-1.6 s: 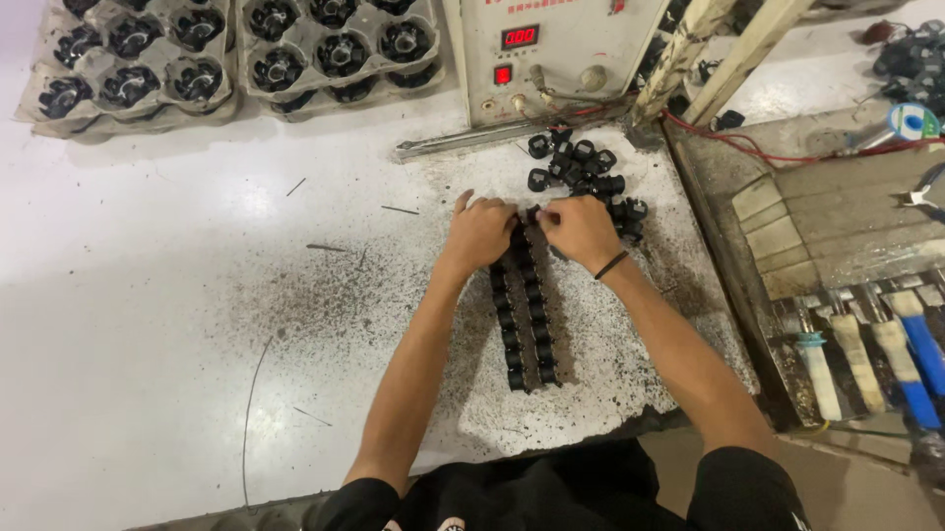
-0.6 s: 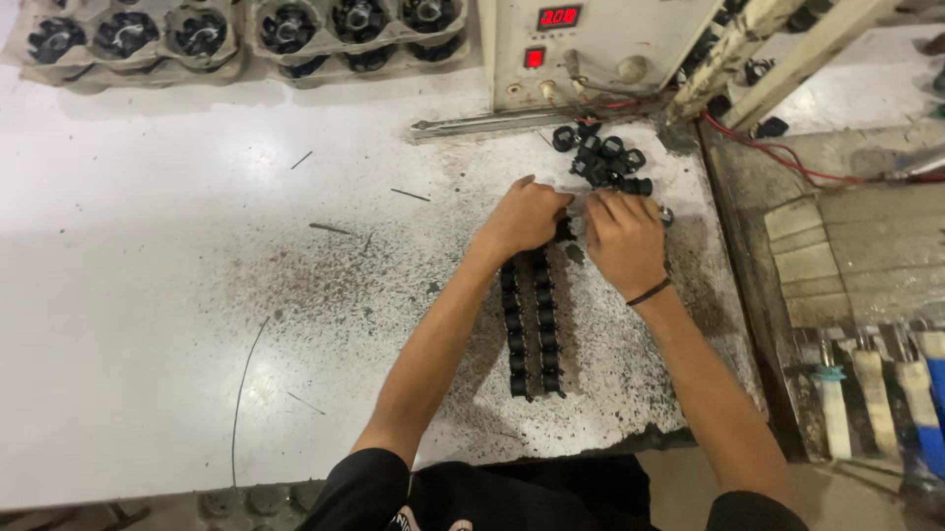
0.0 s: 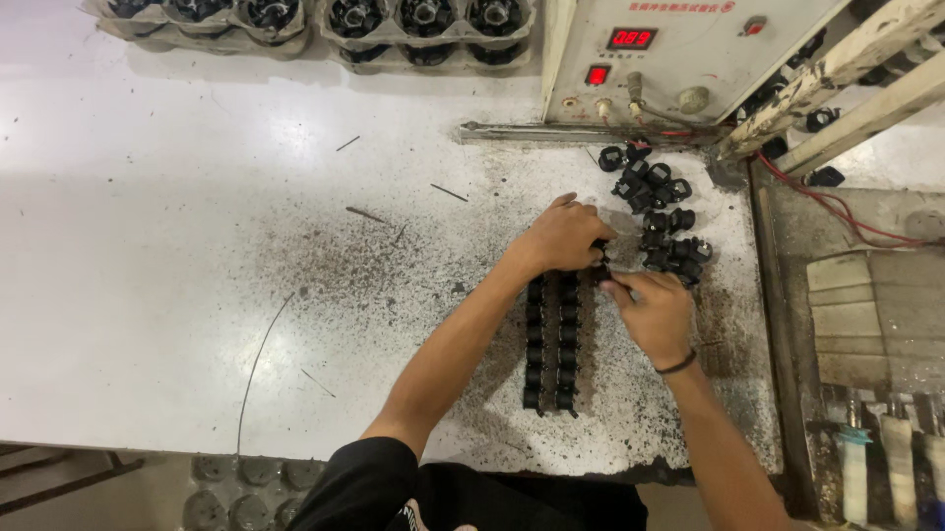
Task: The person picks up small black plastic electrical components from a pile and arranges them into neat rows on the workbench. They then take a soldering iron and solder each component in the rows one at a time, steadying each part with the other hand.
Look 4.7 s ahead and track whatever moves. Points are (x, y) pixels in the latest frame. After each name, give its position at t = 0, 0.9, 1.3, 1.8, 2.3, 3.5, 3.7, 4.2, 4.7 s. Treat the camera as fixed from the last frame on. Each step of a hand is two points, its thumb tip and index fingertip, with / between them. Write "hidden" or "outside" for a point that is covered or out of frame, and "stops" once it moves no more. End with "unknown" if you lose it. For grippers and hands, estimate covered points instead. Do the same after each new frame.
black plastic component: (601, 248) hidden hidden hidden hidden hidden hidden (596, 229) (596, 229)
black plastic component: hidden hidden hidden (635, 279) (629, 287) (628, 297) (631, 304) (588, 297) hidden
left hand: (595, 258)/(613, 239) (594, 262)/(613, 239) (594, 279)/(613, 244) (594, 278)/(616, 243) (596, 281)/(619, 243) (589, 283)/(617, 242) (585, 285)/(613, 238) (582, 286)/(605, 247) (583, 308)/(613, 236)
right hand: (604, 284)/(615, 276) (610, 279)/(616, 274) (644, 272)/(642, 253) (637, 272)/(642, 267) (637, 304)/(629, 274) (647, 310)/(634, 279) (652, 316)/(635, 287) (590, 309)/(600, 303) (624, 267)/(653, 254)

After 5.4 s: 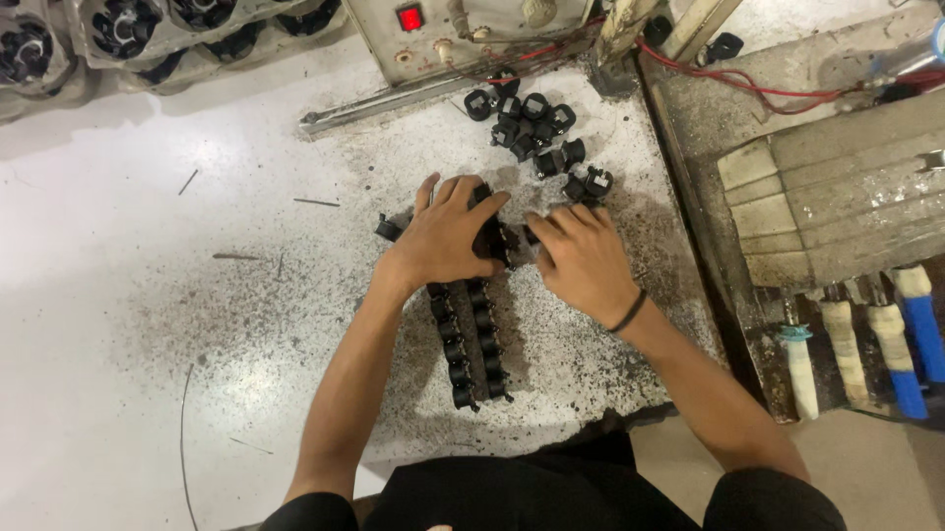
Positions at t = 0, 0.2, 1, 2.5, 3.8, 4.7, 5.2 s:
black plastic component: (533, 233) (535, 292) hidden hidden hidden hidden hidden
black plastic component: hidden hidden hidden hidden (585, 233) (561, 315) (533, 330)
left hand: (497, 275)/(506, 195) (501, 270)/(508, 191) (516, 288)/(532, 179) (514, 278)/(511, 258) (531, 298)/(533, 289) (529, 302)/(531, 294) (524, 313)/(525, 306)
right hand: (547, 250)/(532, 220) (548, 296)/(541, 273) (578, 222)/(566, 221) (584, 242)/(582, 224) (594, 232)/(589, 212) (577, 318)/(568, 291) (552, 306)/(563, 302)

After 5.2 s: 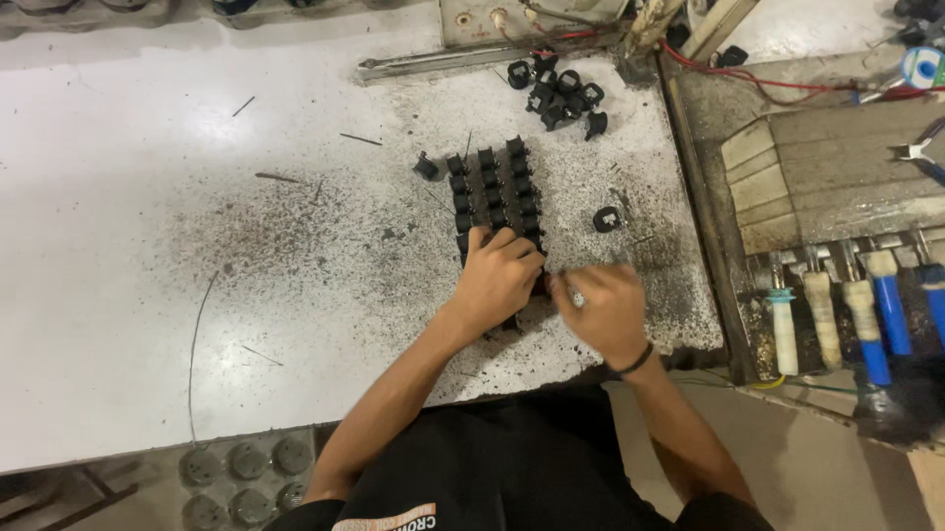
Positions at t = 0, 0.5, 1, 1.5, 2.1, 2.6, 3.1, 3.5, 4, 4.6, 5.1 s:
black plastic component: (605, 220) (579, 281) (542, 314) stops
black plastic component: hidden hidden hidden (563, 108) (553, 161) (539, 149) (547, 152) (547, 156) (547, 151) stops
black plastic component: hidden hidden hidden hidden hidden (569, 149) (578, 196) (548, 174) hidden hidden hidden
black plastic component: hidden hidden hidden hidden hidden hidden (597, 131) (597, 131) (582, 179) hidden hidden
black plastic component: hidden hidden hidden hidden hidden (590, 102) (590, 102) (590, 102) (590, 102) (583, 117) (559, 207)
left hand: (533, 274)/(536, 268) (530, 297)/(534, 288) (531, 296)/(533, 288) (529, 184)/(533, 175) (514, 160)/(526, 146) (532, 153)/(540, 138) (537, 159)/(553, 146) (539, 161)/(555, 154) (543, 184)/(558, 161) (541, 210)/(552, 167) (547, 208)/(560, 165)
right hand: (559, 272)/(570, 269) (576, 291)/(581, 261) (543, 325)/(550, 322) (572, 136)/(562, 111) (570, 179)/(566, 170) (572, 156)/(571, 121) (574, 219)/(580, 184) (554, 192)/(563, 180) (584, 186)/(583, 177) (594, 139)/(594, 128) (565, 202)/(572, 208)

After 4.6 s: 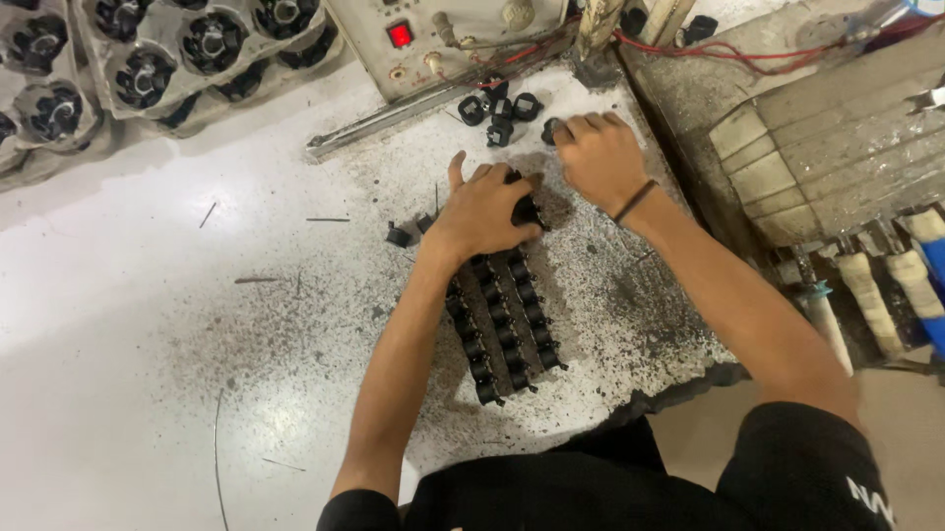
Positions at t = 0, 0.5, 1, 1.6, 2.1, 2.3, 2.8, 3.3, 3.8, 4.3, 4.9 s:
black plastic component: (554, 131) (550, 233) hidden hidden hidden hidden hidden (544, 238) stops
black plastic component: hidden hidden hidden (582, 264) (551, 261) stops
black plastic component: hidden hidden hidden (604, 171) (599, 174) (602, 176) (595, 289) (561, 280) stops
left hand: (533, 236)/(535, 187) (539, 233)/(542, 183) (556, 254)/(550, 184) (552, 251)/(550, 176) (548, 253)/(546, 179) (554, 253)/(552, 169) (553, 259)/(542, 152) (515, 202)/(488, 121) (453, 204)/(454, 180) stops
right hand: (572, 149)/(569, 137) (555, 223)/(565, 227) (494, 129)/(499, 101) (599, 259)/(591, 252) (588, 204)/(594, 182) (597, 192)/(604, 161) (621, 304)/(598, 277) (603, 236)/(617, 212) (628, 199)/(633, 179) (638, 194)/(634, 173) (637, 199)/(631, 171)

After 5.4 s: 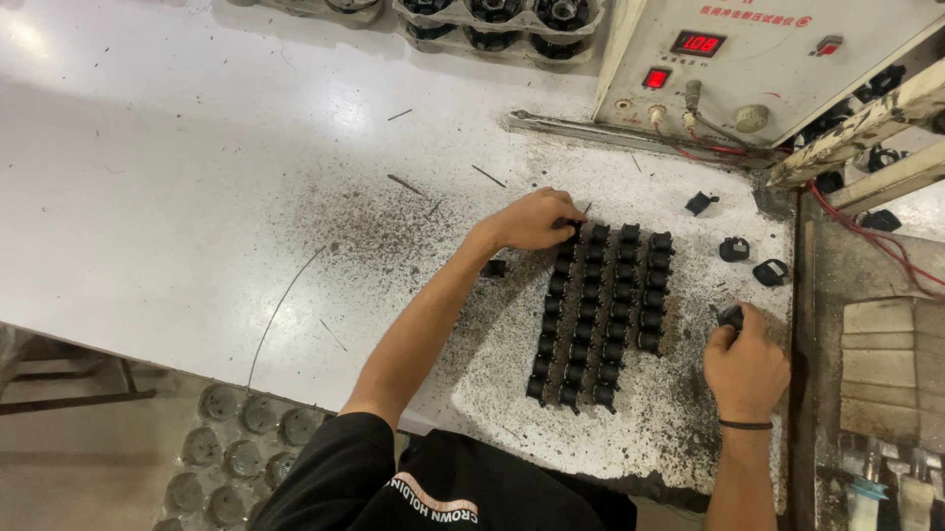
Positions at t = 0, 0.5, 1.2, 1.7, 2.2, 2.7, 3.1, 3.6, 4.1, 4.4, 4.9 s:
black plastic component: (731, 317) (735, 319) (715, 321) (683, 398) (638, 361) hidden hidden hidden hidden hidden hidden
black plastic component: (495, 268) (495, 268) (485, 263) (479, 259) (564, 326) (685, 392) (661, 414) (638, 385) stops
black plastic component: (734, 249) (734, 249) (734, 249) (734, 249) (734, 249) (734, 249) (734, 249) (734, 249) (685, 384) (633, 409) (632, 407)
left hand: (571, 233)/(585, 219) (569, 232)/(583, 220) (566, 251)/(561, 218) (479, 279)/(486, 256) (559, 333)/(561, 315) (672, 389)/(655, 376) (628, 369)/(634, 361) (626, 369)/(632, 363) (617, 389)/(619, 384) (617, 389)/(616, 385) (639, 311)/(635, 302)
right hand: (730, 327)/(743, 303) (730, 327)/(745, 309) (706, 325)/(721, 303) (683, 408)/(690, 383) (631, 370)/(642, 363) (652, 406)/(682, 378) (637, 427)/(658, 410) (697, 311)/(706, 312) (692, 384)/(688, 388) (623, 418)/(631, 418) (740, 265)/(763, 257)

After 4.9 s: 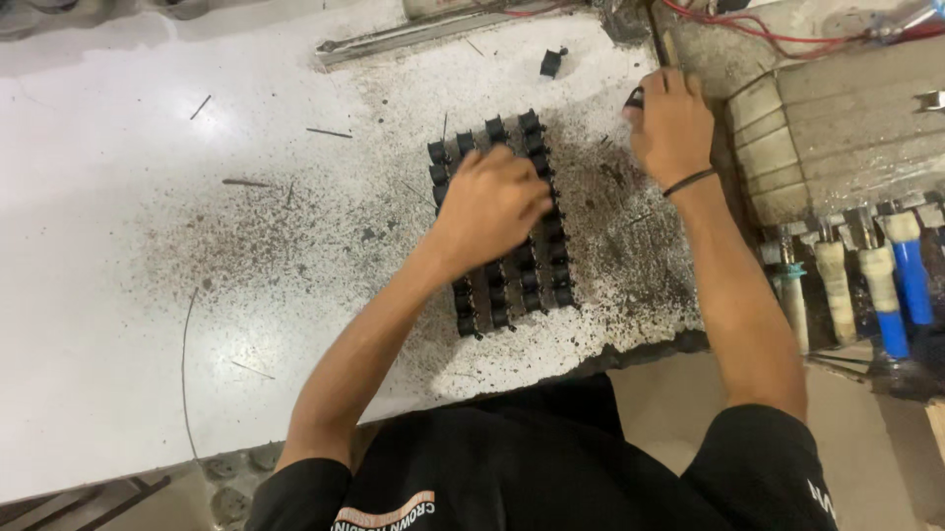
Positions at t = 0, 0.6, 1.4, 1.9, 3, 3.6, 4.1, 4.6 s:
black plastic component: (636, 100) (564, 133) (573, 136) (508, 96) (500, 112) stops
black plastic component: (552, 63) (552, 63) (590, 167) (584, 136) (530, 106) stops
black plastic component: hidden hidden hidden hidden (329, 214) (368, 155) (405, 99) (452, 104)
left hand: (543, 201)/(536, 194) (537, 137)/(542, 116) (571, 138)/(579, 122) (504, 99)/(512, 74) (498, 111)/(506, 94) (453, 97)/(449, 64) (426, 118)/(421, 87) (470, 126)/(460, 90)
right hand: (626, 107)/(644, 89) (583, 79)/(570, 61) (607, 182)/(602, 159) (595, 149)/(600, 145) (542, 106)/(553, 91) (540, 101)/(551, 88) (543, 84)/(550, 81) (542, 84)/(550, 86)

